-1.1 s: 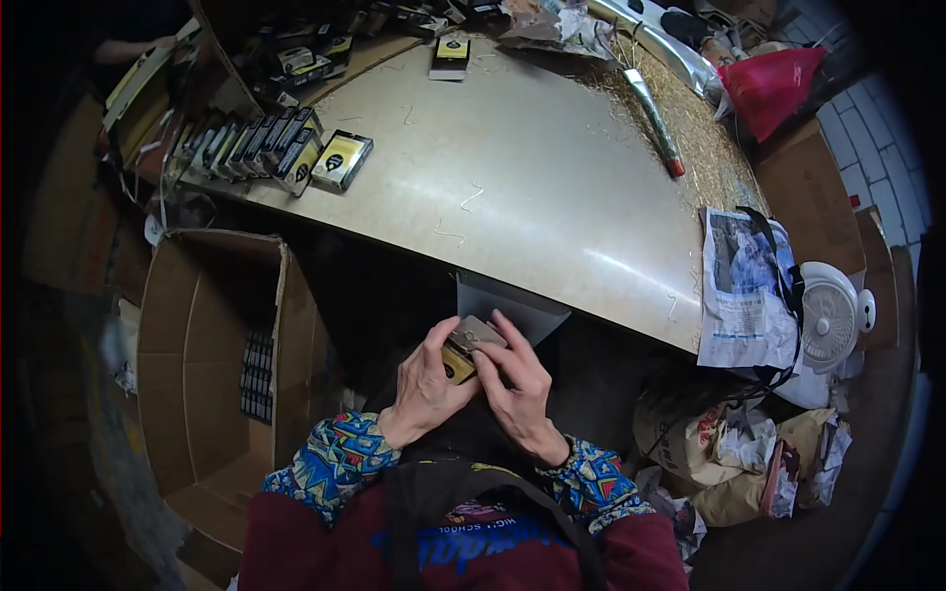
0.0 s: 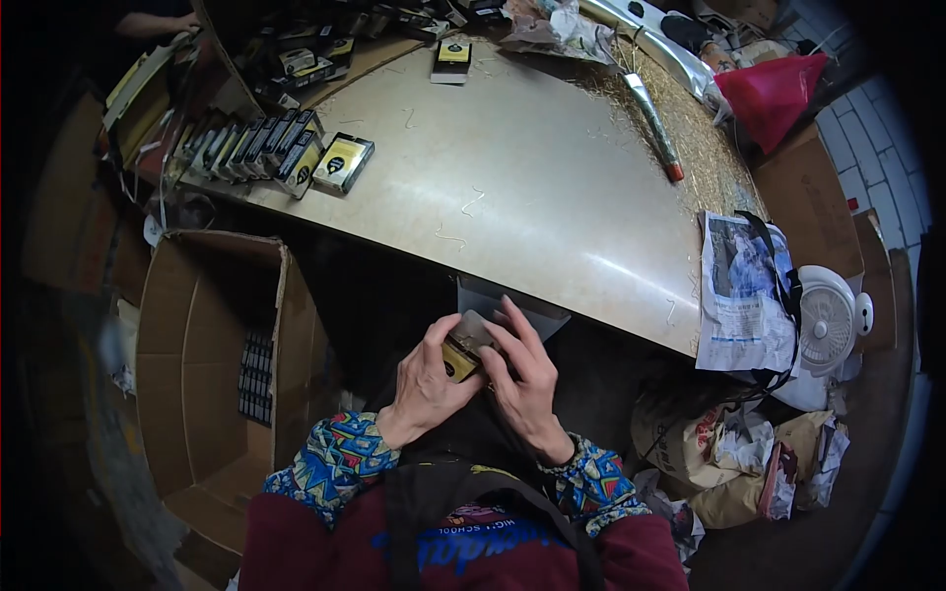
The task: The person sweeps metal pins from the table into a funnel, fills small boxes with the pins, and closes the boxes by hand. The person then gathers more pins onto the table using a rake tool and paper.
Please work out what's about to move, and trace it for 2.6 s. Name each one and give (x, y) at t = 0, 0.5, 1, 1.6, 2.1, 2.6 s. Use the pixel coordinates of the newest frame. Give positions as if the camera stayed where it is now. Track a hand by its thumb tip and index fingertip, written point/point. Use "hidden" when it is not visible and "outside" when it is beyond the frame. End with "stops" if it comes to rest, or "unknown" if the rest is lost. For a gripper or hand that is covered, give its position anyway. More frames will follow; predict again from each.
small black and yellow box: (464, 349) (462, 347) (449, 336) (299, 128) (312, 126) (326, 123)
small black and yellow box: (343, 163) (343, 163) (343, 163) (340, 159) (344, 149) (349, 138)
hand rake with metallic handle: (647, 112) (647, 112) (647, 112) (647, 112) (647, 112) (662, 162)
crumpled newspaper: (554, 28) (554, 28) (554, 28) (554, 28) (554, 28) (584, 48)
left hand: (482, 370)/(453, 316) (477, 363)/(455, 314) (458, 350)/(436, 307) (311, 136)/(292, 115) (491, 86)/(471, 78) (538, 22)/(524, 27)
right hand: (484, 347)/(488, 327) (476, 350)/(474, 335) (457, 344)/(457, 328) (335, 200)/(357, 123) (662, 160)/(672, 132) (705, 227)/(706, 206)

